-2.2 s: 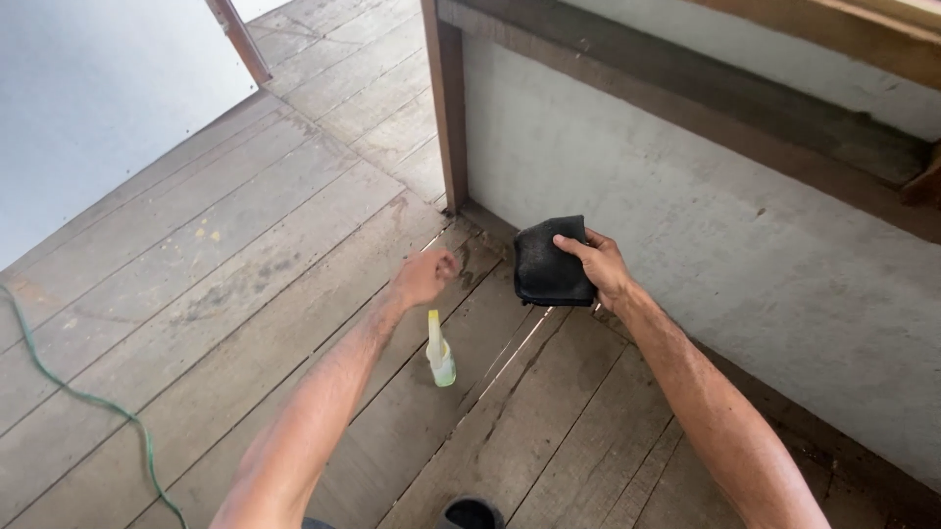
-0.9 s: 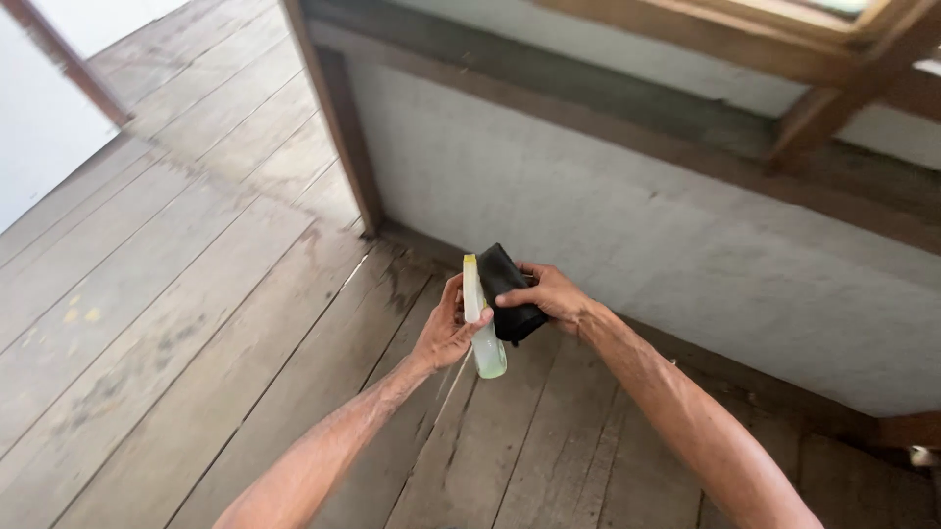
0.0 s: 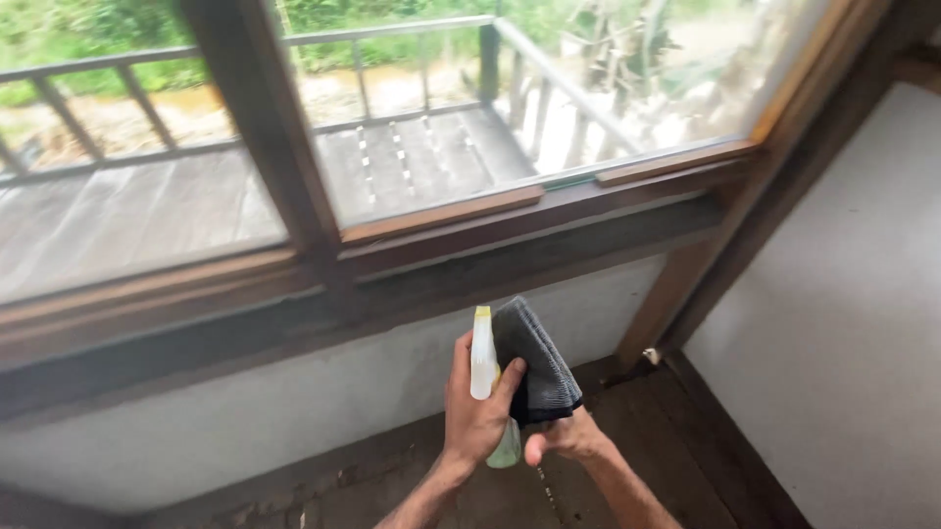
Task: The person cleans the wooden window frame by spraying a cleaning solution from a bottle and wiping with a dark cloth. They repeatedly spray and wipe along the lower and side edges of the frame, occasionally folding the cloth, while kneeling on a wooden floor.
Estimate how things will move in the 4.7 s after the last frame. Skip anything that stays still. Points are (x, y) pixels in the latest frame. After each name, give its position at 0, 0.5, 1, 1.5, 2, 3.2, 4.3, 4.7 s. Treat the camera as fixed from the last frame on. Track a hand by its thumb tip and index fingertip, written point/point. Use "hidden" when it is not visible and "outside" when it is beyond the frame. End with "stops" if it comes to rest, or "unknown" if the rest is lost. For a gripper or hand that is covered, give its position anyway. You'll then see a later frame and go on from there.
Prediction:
spray bottle with yellow nozzle: (490, 385) (591, 333) (653, 295) (614, 276) (619, 301) (677, 250) (530, 279) (563, 282)
dark cloth: (538, 363) (691, 293) (801, 257) (749, 276) (770, 322) (754, 178) (571, 239) (646, 224)
left hand: (520, 361)/(494, 335) (629, 308)/(609, 292) (692, 271)/(665, 260) (644, 246)/(626, 241) (660, 268)/(635, 260) (710, 222)/(686, 218) (552, 248)/(534, 239) (591, 251)/(573, 241)
right hand: (534, 453)/(520, 350) (710, 292)/(672, 266) (816, 251)/(765, 224) (755, 270)/(722, 253) (779, 314)/(744, 293) (736, 200)/(786, 151) (571, 267)/(568, 222) (652, 230)/(629, 214)

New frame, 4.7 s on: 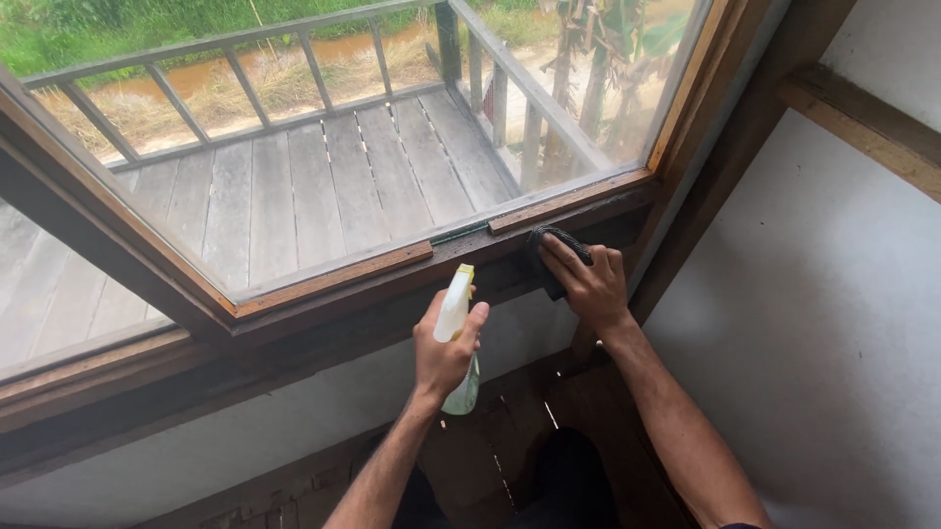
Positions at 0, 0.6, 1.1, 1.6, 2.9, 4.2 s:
spray bottle with yellow nozzle: (457, 339) (446, 345) (298, 416) (244, 451) (533, 311) (483, 301)
dark cloth: (556, 259) (607, 230) (344, 331) (278, 362) (650, 233) (592, 208)
left hand: (485, 306)/(475, 290) (474, 311)/(463, 294) (313, 373)/(304, 361) (255, 405)/(248, 394) (567, 285)/(554, 271) (518, 268)/(504, 252)
right hand: (561, 264)/(539, 249) (588, 256)/(608, 213) (354, 356)/(326, 322) (315, 360)/(253, 359) (659, 245)/(635, 217) (613, 228)/(591, 190)

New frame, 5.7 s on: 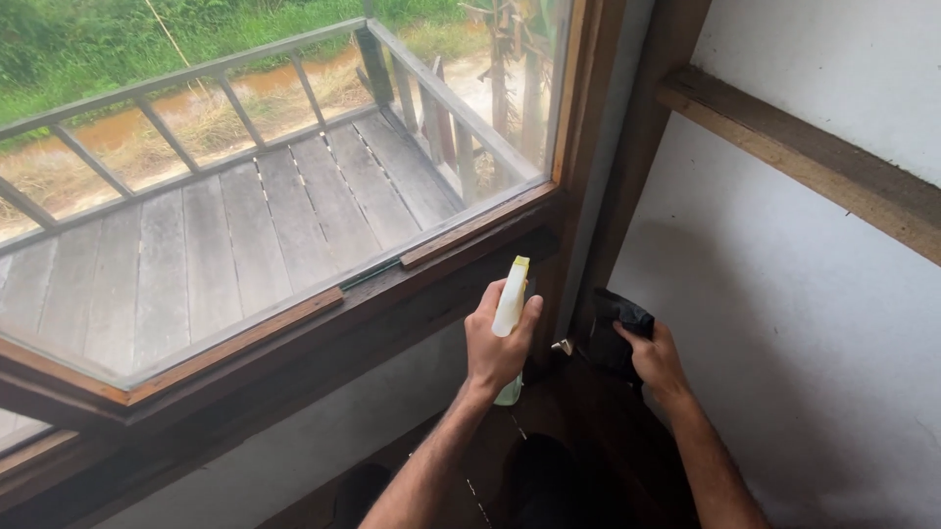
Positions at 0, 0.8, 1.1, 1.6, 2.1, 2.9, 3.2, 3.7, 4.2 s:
spray bottle with yellow nozzle: (509, 329) (544, 320) (536, 319) (513, 327) (509, 322) (459, 350) (468, 348) (473, 347) (419, 379)
dark cloth: (615, 329) (626, 278) (581, 217) (577, 276) (553, 238) (485, 304) (557, 294) (575, 283) (470, 304)
left hand: (541, 300)/(524, 284) (568, 296)/(554, 291) (562, 292)/(545, 286) (538, 299)/(522, 293) (533, 294)/(519, 287) (481, 320)/(468, 312) (492, 319)/(481, 314) (497, 318)/(490, 320) (436, 346)/(429, 346)
right hand: (612, 319)/(605, 317) (621, 280)/(619, 253) (581, 240)/(573, 187) (583, 297)/(566, 261) (555, 250)/(543, 233) (496, 311)/(462, 280) (561, 299)/(541, 266) (577, 272)/(562, 244) (480, 321)/(475, 295)

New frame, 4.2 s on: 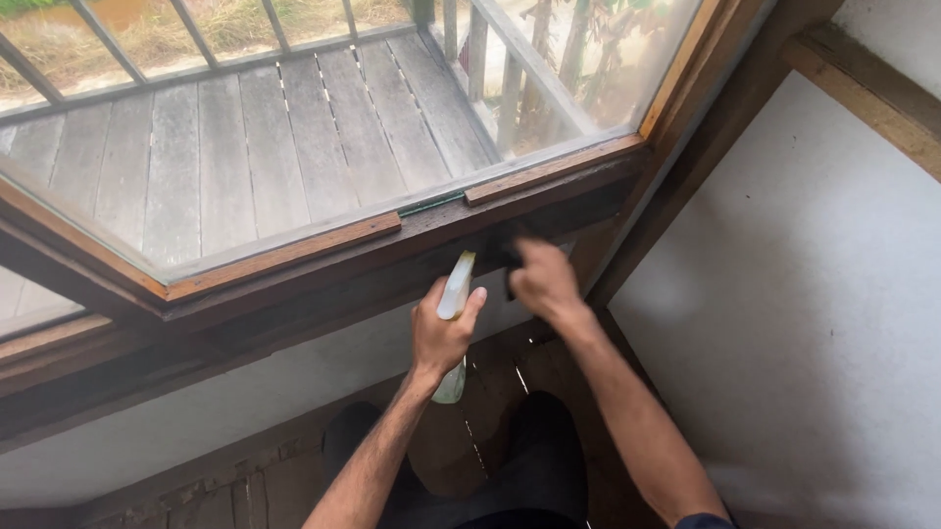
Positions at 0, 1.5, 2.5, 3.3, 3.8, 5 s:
spray bottle with yellow nozzle: (453, 323) (474, 320) (439, 351) (418, 360) (320, 410) (444, 347)
dark cloth: (509, 256) (604, 223) (574, 223) (560, 236) (370, 297) (577, 223)
left hand: (476, 293)/(467, 292) (506, 289)/(498, 284) (470, 320)/(461, 307) (455, 326)/(448, 318) (344, 365)/(336, 357) (473, 316)/(460, 303)
right hand: (517, 274)/(515, 248) (616, 242)/(600, 200) (586, 252)/(578, 234) (568, 258)/(562, 220) (391, 320)/(372, 289) (589, 250)/(575, 206)

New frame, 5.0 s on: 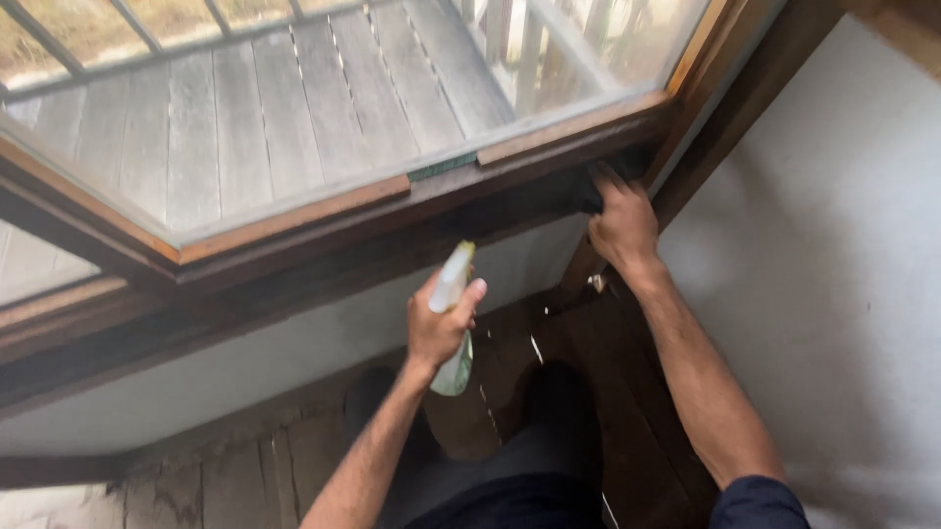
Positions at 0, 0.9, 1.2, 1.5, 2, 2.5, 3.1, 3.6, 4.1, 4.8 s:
spray bottle with yellow nozzle: (451, 316) (382, 358) (364, 367) (350, 372) (294, 401) (268, 415) (331, 388) (278, 416) (370, 368) (491, 309)
dark cloth: (593, 191) (566, 269) (565, 286) (543, 265) (453, 243) (328, 309) (519, 242) (329, 312) (564, 229) (604, 213)
left hand: (480, 285)/(469, 273) (418, 323)/(414, 316) (392, 329)/(390, 320) (382, 333)/(380, 325) (314, 355)/(312, 348) (287, 367)/(285, 357) (355, 346)/(351, 334) (294, 371)/(292, 360) (399, 331)/(392, 319) (525, 283)/(514, 274)
right hand: (604, 219)/(591, 173) (578, 288)/(548, 243) (576, 303)/(551, 259) (555, 283)/(530, 240) (463, 264)/(446, 217) (357, 298)/(301, 290) (526, 242)/(529, 201) (354, 318)/(304, 304) (579, 227)/(543, 214) (605, 227)/(632, 176)

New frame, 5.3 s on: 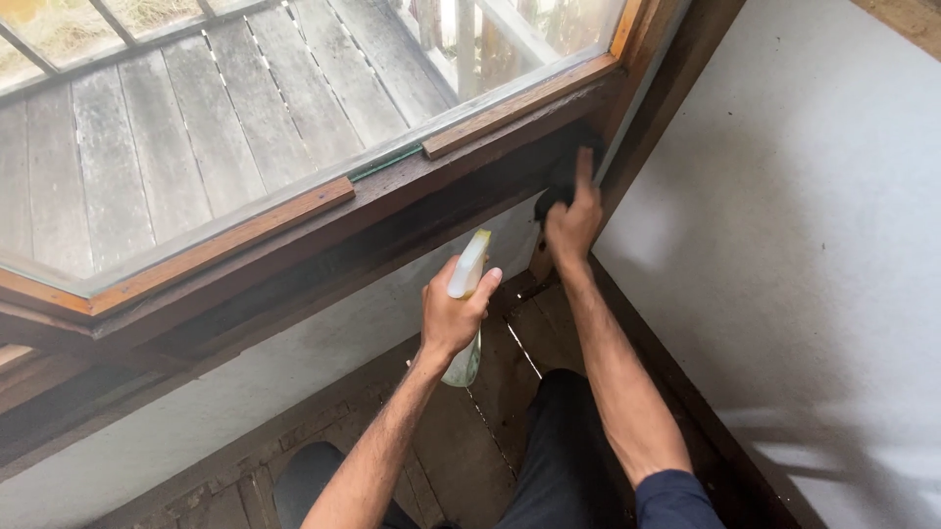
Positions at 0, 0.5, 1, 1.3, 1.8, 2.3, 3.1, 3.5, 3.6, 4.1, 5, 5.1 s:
spray bottle with yellow nozzle: (465, 306) (436, 314) (410, 330) (400, 343) (305, 416) (223, 498) (231, 486) (234, 466) (246, 454) (310, 399) (213, 476) (198, 489)
dark cloth: (560, 191) (510, 225) (545, 211) (528, 216) (394, 312) (438, 319) (268, 335) (244, 325) (296, 294) (485, 209) (245, 323) (221, 339)
left hand: (495, 273)/(484, 263) (464, 278)/(454, 268) (437, 295)/(427, 282) (425, 305)/(415, 292) (321, 369)/(313, 357) (224, 451)/(220, 438) (226, 434)/(219, 427) (237, 411)/(230, 402) (255, 398)/(248, 388) (327, 349)/(320, 344) (214, 420)/(212, 414) (194, 433)/(192, 428)
right hand: (564, 212)/(581, 148) (520, 239)/(523, 178) (563, 217)/(531, 193) (542, 236)/(527, 195) (414, 321)/(368, 290) (455, 315)/(416, 290) (302, 336)/(242, 322) (264, 320)/(231, 316) (314, 294)/(286, 289) (503, 228)/(478, 189) (282, 332)/(248, 309) (253, 348)/(212, 324)

